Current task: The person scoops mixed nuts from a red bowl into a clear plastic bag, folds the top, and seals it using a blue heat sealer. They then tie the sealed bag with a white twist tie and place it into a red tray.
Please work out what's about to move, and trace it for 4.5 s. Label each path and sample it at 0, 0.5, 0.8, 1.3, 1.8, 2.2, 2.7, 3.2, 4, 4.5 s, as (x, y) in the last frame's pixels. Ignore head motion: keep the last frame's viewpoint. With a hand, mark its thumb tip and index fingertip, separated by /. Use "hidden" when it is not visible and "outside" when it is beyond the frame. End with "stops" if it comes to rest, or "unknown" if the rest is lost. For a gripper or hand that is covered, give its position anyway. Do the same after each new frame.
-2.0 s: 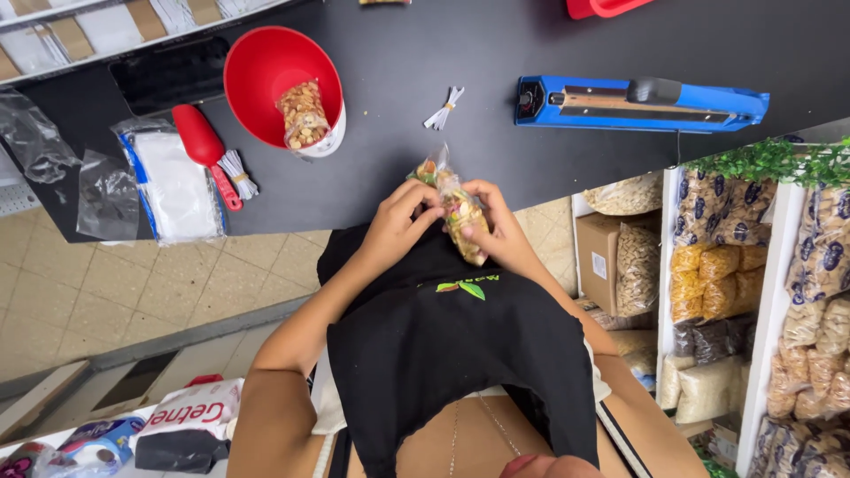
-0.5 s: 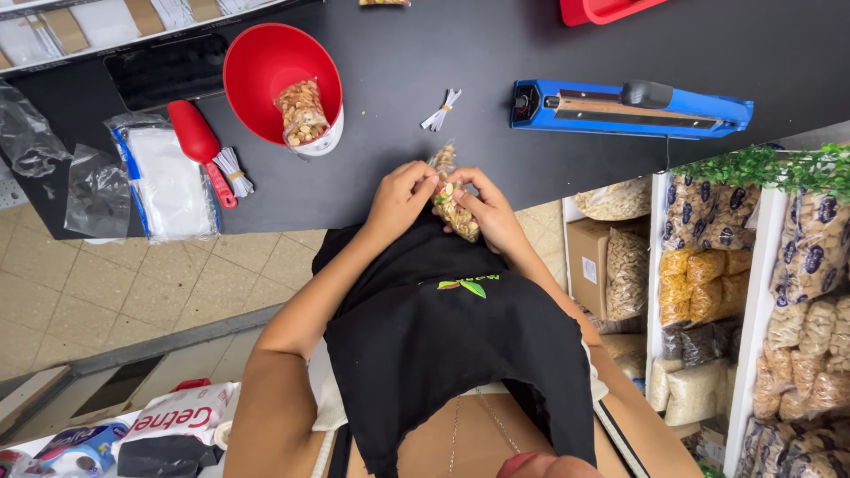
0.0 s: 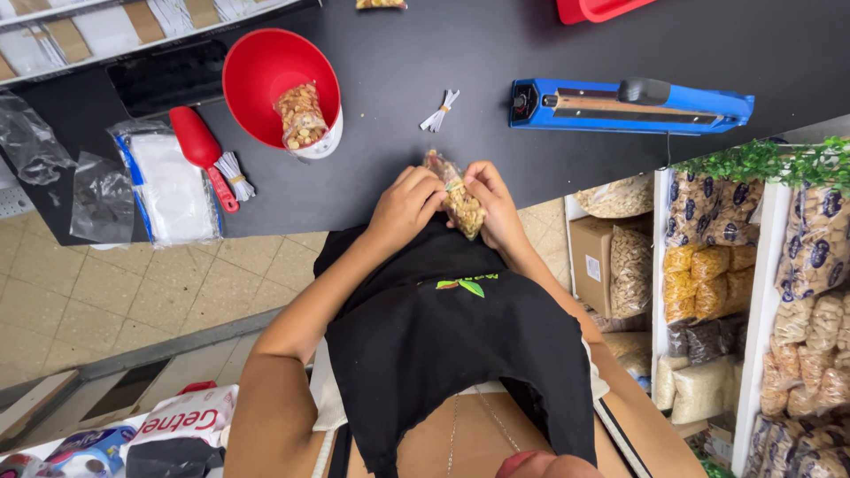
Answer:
clear plastic bag (original nut mix packet): (461, 206) (485, 183) (508, 151) (550, 45) outside outside outside outside (619, 7) outside
clear plastic bag of mixed nuts: (437, 166) (450, 174) (471, 148) (476, 127) (505, 68) (510, 50) (496, 76) (504, 92) (510, 73) (501, 88)
left hand: (444, 192)/(441, 194) (462, 210)/(457, 176) (494, 183)/(478, 143) (507, 79)/(497, 54) (542, 81)/outside (552, 80)/outside (548, 89)/outside (555, 70)/outside (522, 80)/(507, 30) (512, 28)/(512, 27)
right hand: (463, 181)/(459, 180) (484, 136)/(471, 151) (540, 77)/(491, 121) (622, 83)/outside (536, 38)/outside (523, 14)/outside (549, 57)/outside (520, 38)/outside (538, 53)/outside (526, 20)/outside

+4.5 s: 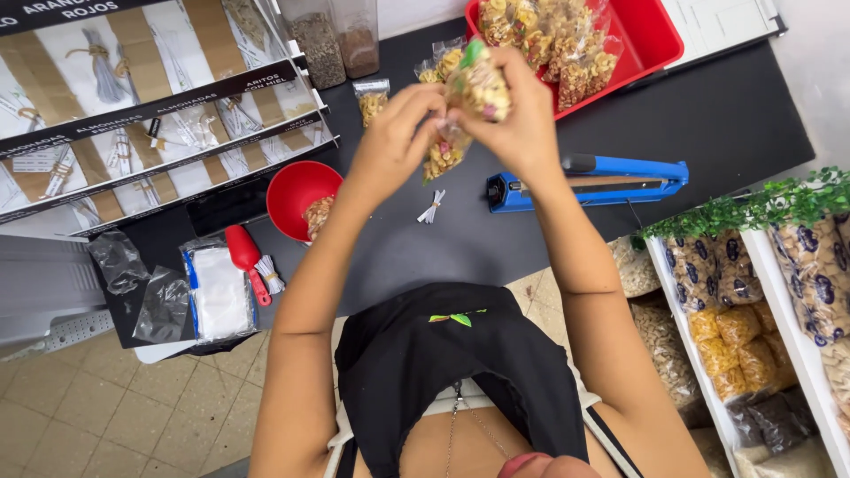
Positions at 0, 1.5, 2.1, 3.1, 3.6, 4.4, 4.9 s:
clear plastic bag (original nut mix packet): (478, 85) (422, 198) (423, 212) (411, 222) (405, 213) (410, 178) (406, 176)
clear plastic bag of mixed nuts: (444, 151) (417, 220) (412, 229) (409, 238) (404, 225) (408, 190) (405, 188)
left hand: (441, 116)/(442, 117) (404, 210)/(400, 202) (402, 235)/(393, 213) (433, 237)/(414, 203) (420, 224)/(412, 193) (406, 191)/(409, 158) (414, 196)/(408, 159)
right hand: (447, 111)/(474, 67) (411, 218)/(418, 192) (414, 232)/(422, 204) (413, 232)/(410, 224) (422, 221)/(417, 211) (415, 179)/(411, 170) (415, 178)/(406, 158)

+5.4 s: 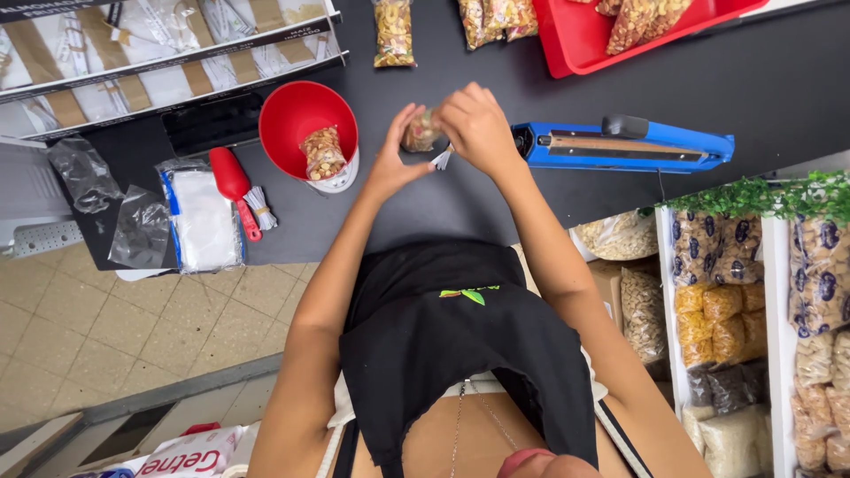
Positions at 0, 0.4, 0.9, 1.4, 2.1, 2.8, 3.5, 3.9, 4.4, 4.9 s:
clear plastic bag (original nut mix packet): (425, 126) (427, 133) (427, 130) (435, 120) (368, 128) (143, 170) (127, 155) stops
clear plastic bag of mixed nuts: (418, 137) (422, 140) (421, 138) (424, 134) hidden hidden (423, 144) (423, 140) (424, 146) (425, 153)
left hand: (438, 164)/(414, 105) (443, 156)/(429, 101) (441, 153)/(428, 105) (440, 151)/(429, 103) (443, 145)/(440, 135) (433, 151)/(436, 128) (433, 158)/(435, 141) (422, 144)/(421, 124) (406, 139)/(398, 143) (409, 147)/(405, 148)
right hand: (435, 117)/(439, 122) (440, 118)/(439, 124) (439, 106)/(437, 110) (456, 95)/(456, 102) (406, 131)/(419, 115) (181, 177)/(163, 164) (435, 139)/(439, 132) (429, 141)/(433, 140) (438, 138)/(440, 141) (444, 151)/(444, 153)

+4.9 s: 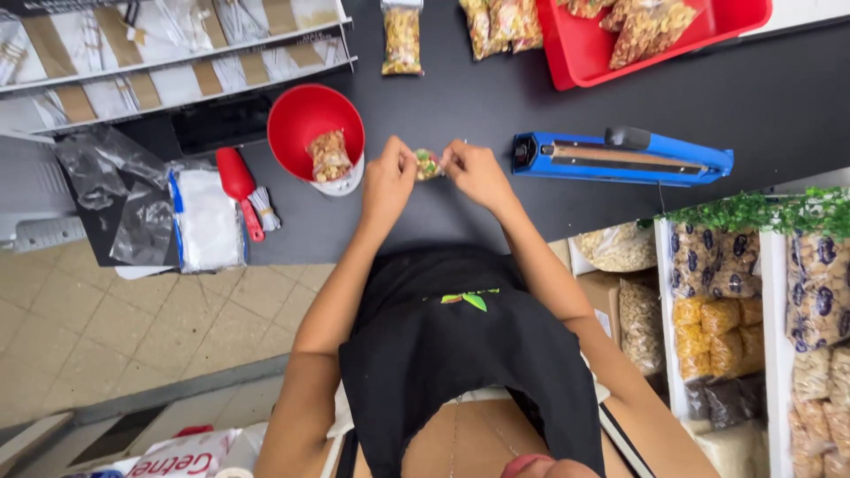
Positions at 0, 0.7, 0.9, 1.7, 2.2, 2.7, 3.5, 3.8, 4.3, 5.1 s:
clear plastic bag of mixed nuts: (426, 165) (421, 175) (420, 180) (428, 183) (436, 190) (445, 187) (481, 144) (495, 132) (509, 143) (494, 189)
left hand: (411, 158)/(407, 159) (414, 172)/(407, 172) (414, 179)/(409, 179) (414, 182)/(409, 180) (419, 185)/(417, 183) (430, 163)/(427, 164) (474, 199)/(487, 175) (483, 184)/(489, 189) (485, 191)/(475, 216) (482, 222)/(478, 168)
right hand: (444, 163)/(445, 165) (425, 193)/(425, 180) (428, 192)/(432, 184) (437, 191)/(441, 190) (443, 194)/(453, 198) (455, 198)/(458, 198) (534, 134)/(515, 127) (566, 137)/(549, 120) (587, 166)/(569, 161) (549, 219)/(536, 208)

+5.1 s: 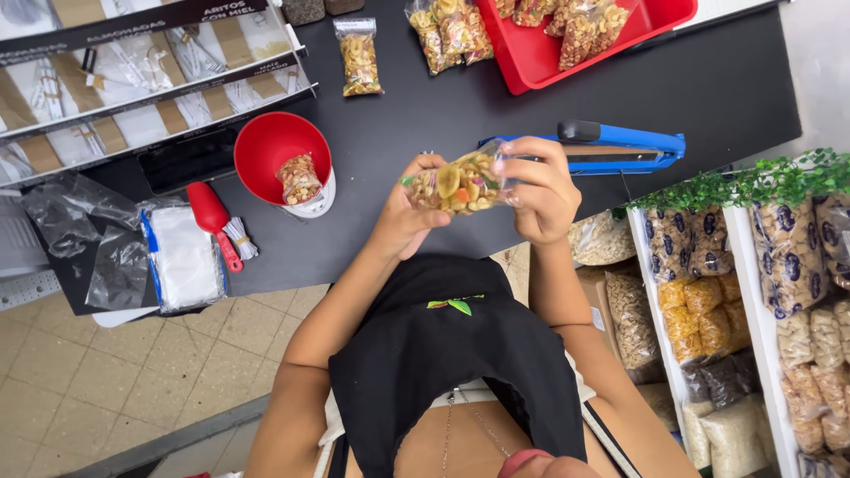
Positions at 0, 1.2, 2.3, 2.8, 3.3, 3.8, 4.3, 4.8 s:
clear plastic bag of mixed nuts: (458, 185) (450, 183) (461, 198) (465, 193) (459, 196) (460, 196) (482, 212) (534, 208)
left hand: (452, 218)/(443, 168) (459, 214)/(433, 160) (464, 243)/(462, 158) (474, 221)/(467, 168) (474, 221)/(470, 170) (465, 231)/(465, 178) (476, 249)/(491, 202) (518, 247)/(536, 202)
right hand: (510, 203)/(499, 196) (487, 181)/(488, 177) (479, 185)/(475, 185) (496, 186)/(489, 186) (477, 197)/(493, 196) (485, 210)/(490, 196) (511, 221)/(531, 205) (574, 210)/(586, 209)

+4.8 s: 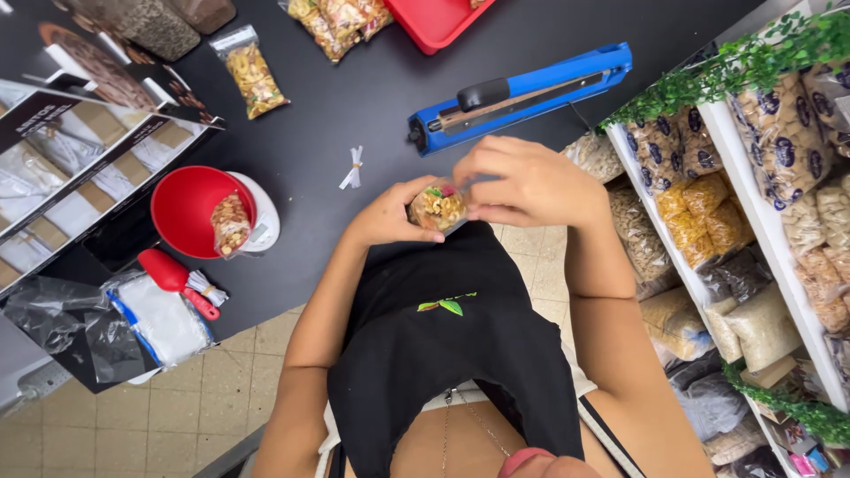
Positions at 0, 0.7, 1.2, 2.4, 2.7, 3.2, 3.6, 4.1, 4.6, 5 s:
clear plastic bag of mixed nuts: (438, 207) (488, 168) (507, 167) (498, 149) (495, 139) (492, 137) (499, 135) (486, 149) (468, 158) (469, 158)
left hand: (445, 241)/(454, 188) (488, 206)/(491, 156) (509, 200)/(510, 154) (493, 118)/(497, 123) (492, 109)/(492, 111) (460, 90)/(468, 88) (504, 121)/(502, 122) (492, 154)/(486, 154) (393, 140)/(386, 133) (403, 134)/(397, 121)
right hand: (457, 217)/(476, 207) (535, 171)/(527, 167) (537, 160)/(539, 158) (492, 134)/(483, 113) (488, 126)/(480, 116) (490, 124)/(483, 117) (481, 160)/(486, 118) (461, 170)/(465, 137) (451, 169)/(465, 143) (449, 166)/(470, 141)

